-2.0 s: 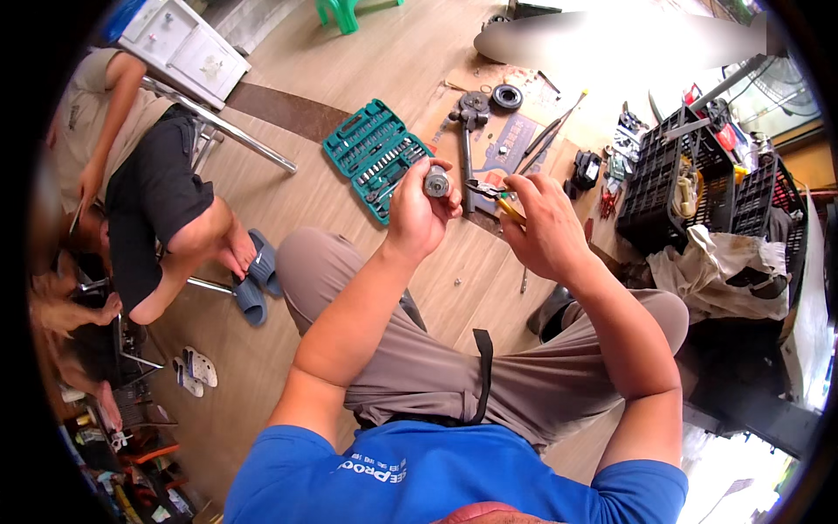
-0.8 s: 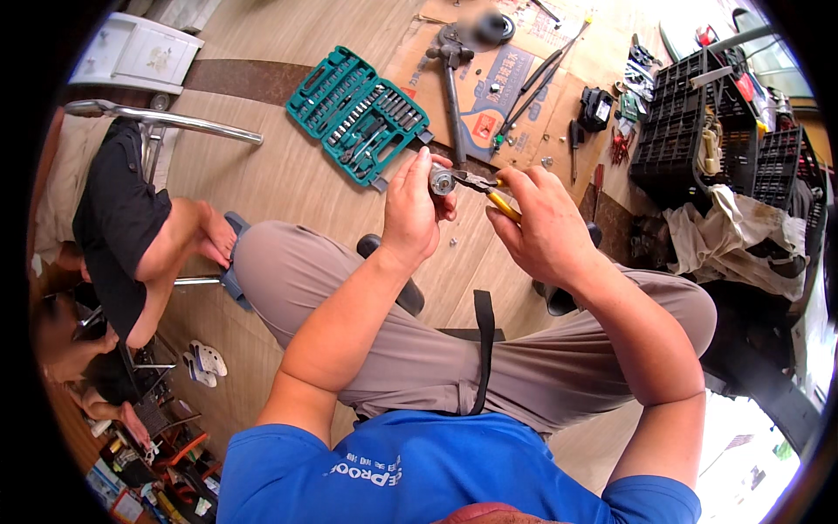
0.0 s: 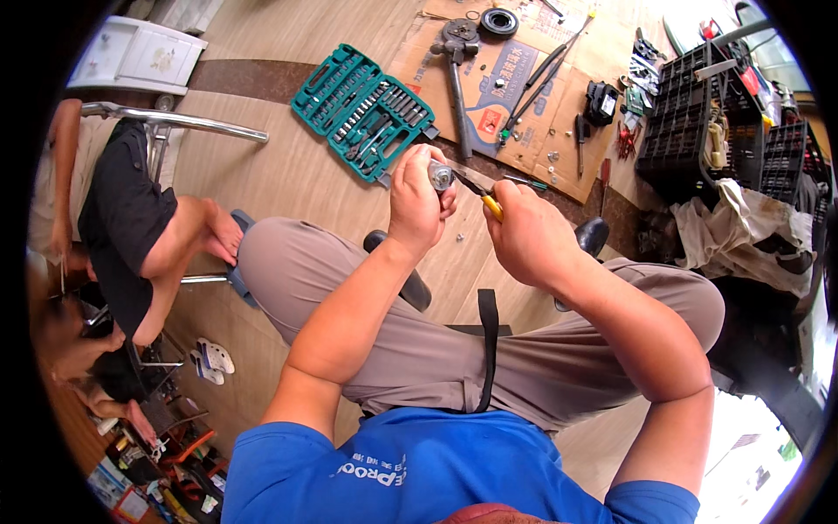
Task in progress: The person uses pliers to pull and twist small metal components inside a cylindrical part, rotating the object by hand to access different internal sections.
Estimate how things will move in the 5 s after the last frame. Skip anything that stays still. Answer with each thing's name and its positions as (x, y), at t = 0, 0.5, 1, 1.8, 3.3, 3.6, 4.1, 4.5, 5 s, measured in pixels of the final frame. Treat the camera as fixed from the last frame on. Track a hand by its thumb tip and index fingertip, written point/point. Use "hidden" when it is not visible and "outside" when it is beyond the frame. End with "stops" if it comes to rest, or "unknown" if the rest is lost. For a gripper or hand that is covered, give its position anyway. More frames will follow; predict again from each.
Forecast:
right hand: (492, 214)/(505, 204) (490, 208)/(500, 188) (498, 212)/(501, 187) (498, 217)/(494, 188) (497, 215)/(497, 186) (502, 215)/(501, 193) (496, 230)/(496, 217) (498, 219)/(497, 203) (490, 229)/(490, 216)

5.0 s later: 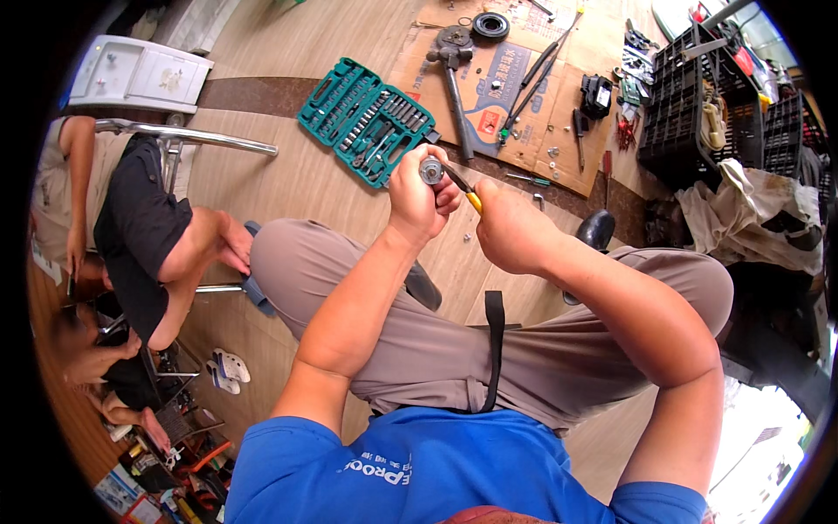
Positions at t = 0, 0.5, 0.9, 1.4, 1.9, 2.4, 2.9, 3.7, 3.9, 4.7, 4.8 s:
silver cylindrical motor: (431, 170) (428, 165) (432, 166) (431, 169) (431, 167) (432, 167) (427, 164) (423, 163) (417, 166) (422, 145) (421, 144)
left hand: (421, 147)/(441, 159) (419, 142)/(439, 152) (419, 141)/(440, 154) (424, 147)/(441, 161) (418, 143)/(438, 156) (419, 142)/(439, 156) (415, 140)/(435, 152) (419, 136)/(438, 152) (414, 135)/(431, 153) (396, 124)/(426, 124) (396, 124)/(424, 126)
right hand: (488, 220)/(488, 208) (491, 210)/(484, 183) (495, 207)/(493, 188) (484, 216)/(485, 204) (493, 207)/(489, 190) (484, 211)/(483, 203) (482, 209)/(482, 186) (471, 220)/(471, 202) (476, 219)/(475, 190) (474, 215)/(487, 187) (474, 214)/(489, 187)

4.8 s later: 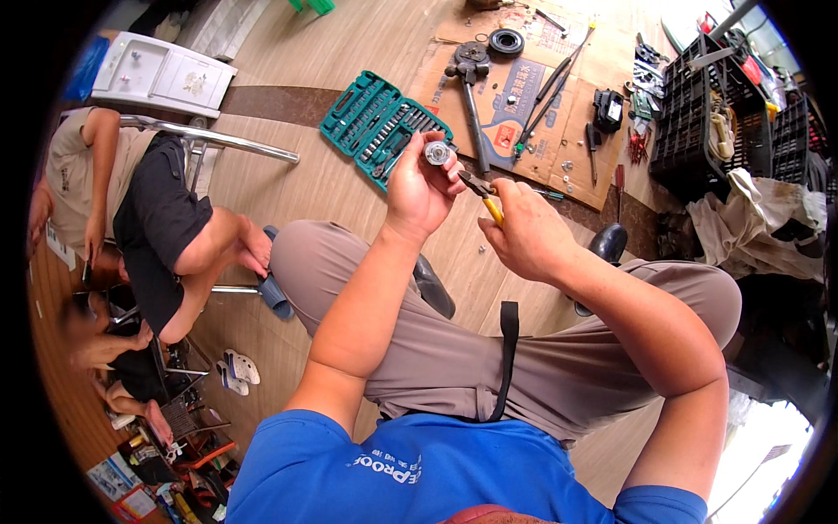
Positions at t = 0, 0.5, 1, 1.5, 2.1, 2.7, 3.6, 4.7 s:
silver cylindrical motor: (437, 153) (441, 146) (439, 157) (434, 140) (444, 159) (447, 166) stops
yellow-handled pliers: (487, 198) (488, 193) (487, 191) (494, 186) (498, 179) (491, 182) (487, 196) (484, 190)
left hand: (414, 134)/(440, 136) (411, 134)/(439, 143) (410, 134)/(446, 145) (409, 128)/(451, 143) (427, 134)/(454, 145) (433, 140)/(452, 152) (434, 150)/(449, 163) (435, 143)/(452, 157)
right hand: (487, 221)/(502, 196) (487, 217)/(505, 189) (488, 214)/(506, 188) (492, 210)/(511, 181) (495, 202)/(511, 164) (492, 206)/(507, 168) (496, 211)/(507, 205) (487, 205)/(505, 200)

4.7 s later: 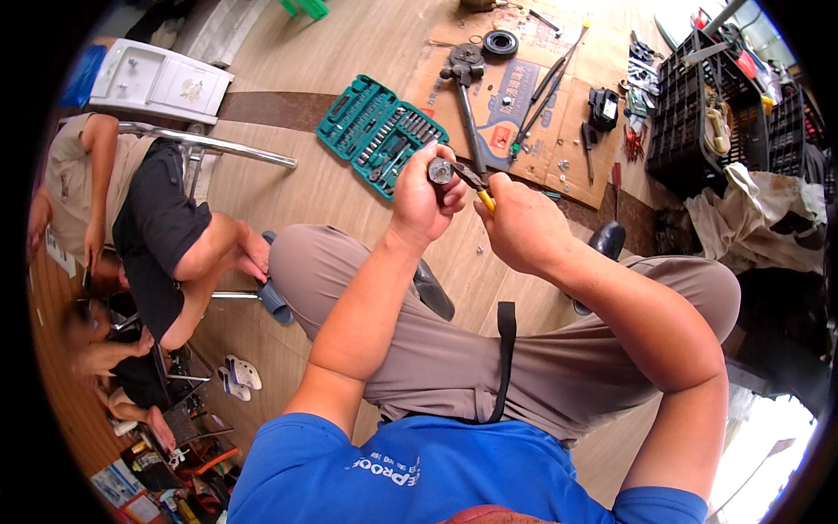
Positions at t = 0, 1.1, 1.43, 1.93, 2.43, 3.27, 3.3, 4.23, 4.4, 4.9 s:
silver cylindrical motor: (440, 172) (443, 171) (444, 171) (447, 174) (443, 170) (444, 172) (444, 172) (452, 178) (450, 178) (456, 184)
yellow-handled pliers: (481, 190) (487, 181) (486, 182) (488, 184) (485, 186) (483, 188) (483, 188) (491, 178) (498, 170) (493, 181)
left hand: (431, 144)/(448, 158) (425, 136)/(448, 158) (428, 136)/(447, 160) (434, 141)/(451, 169) (434, 144)/(449, 161) (438, 144)/(442, 175) (439, 143)/(443, 175) (440, 140)/(453, 176) (439, 140)/(453, 176) (446, 140)/(452, 184)
right hand: (483, 205)/(502, 200) (487, 204)/(504, 181) (486, 204)/(504, 182) (489, 204)/(507, 195) (481, 209)/(499, 195) (482, 209)/(501, 201) (481, 210)/(501, 201) (500, 196)/(512, 178) (507, 188)/(515, 164) (519, 181)/(511, 162)

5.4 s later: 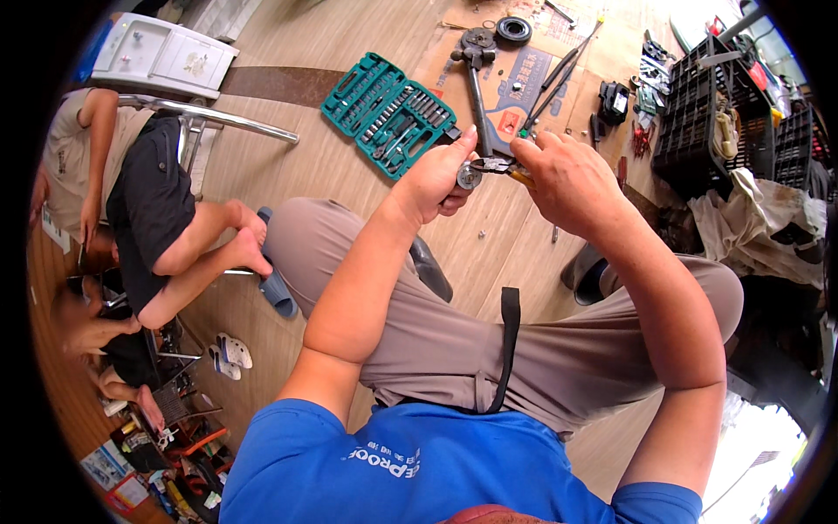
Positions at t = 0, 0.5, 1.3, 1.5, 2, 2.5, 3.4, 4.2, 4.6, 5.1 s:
silver cylindrical motor: (469, 174) (461, 173) (451, 144) (448, 142) (452, 138) (460, 141) (457, 143) (455, 121) (459, 116) (461, 123)
left hand: (471, 129)/(467, 174) (460, 126)/(465, 162) (432, 115)/(454, 146) (427, 117)/(452, 143) (430, 118)/(455, 137) (437, 118)/(461, 135) (436, 115)/(453, 138) (419, 111)/(444, 108) (455, 133)/(453, 102) (464, 139)/(455, 102)
right hand: (538, 167)/(533, 160) (530, 178)/(525, 170) (525, 169)/(529, 150) (521, 173)/(527, 153) (518, 173)/(526, 139) (514, 175)/(523, 135) (508, 178)/(523, 166) (490, 179)/(507, 177) (488, 179)/(491, 188) (495, 186)/(484, 197)

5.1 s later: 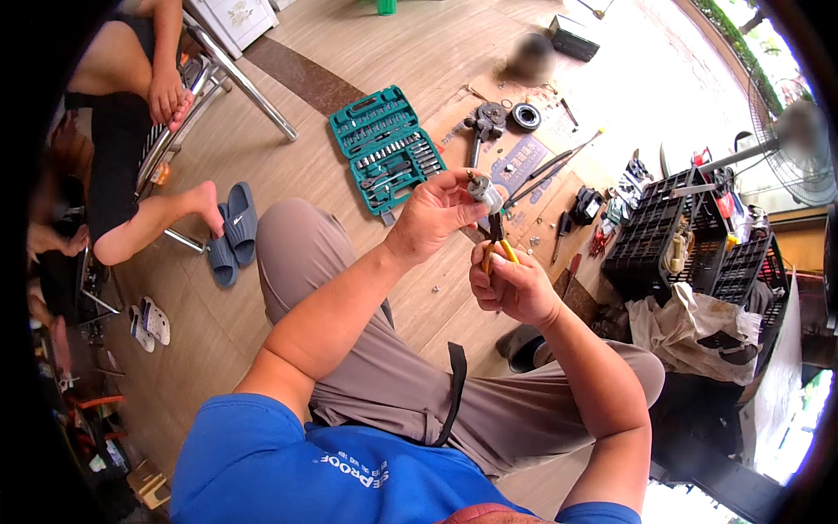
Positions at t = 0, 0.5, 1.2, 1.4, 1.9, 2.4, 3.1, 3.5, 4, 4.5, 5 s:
silver cylindrical motor: (484, 194) (481, 194) (469, 183) (466, 182) (468, 180) (467, 185) (468, 184) (471, 186) (470, 186) (475, 186) (480, 187)
yellow-handled pliers: (498, 242) (495, 241) (478, 258) (474, 259) (468, 267) stops
left hand: (483, 208)/(485, 174) (484, 209)/(488, 180) (475, 194)/(472, 176) (474, 192)/(470, 178) (473, 185)/(474, 184) (464, 178)/(475, 184) (454, 174)/(477, 174) (462, 179)/(480, 175) (463, 180)/(477, 174) (472, 190)/(480, 169) (478, 200)/(480, 172)
right hand: (495, 254)/(480, 259) (497, 251)/(478, 262) (473, 266)/(455, 266) (465, 271)/(451, 269) (451, 283)/(452, 281) (452, 283)/(455, 282) (451, 285)/(455, 283) (452, 286)/(460, 289) stops

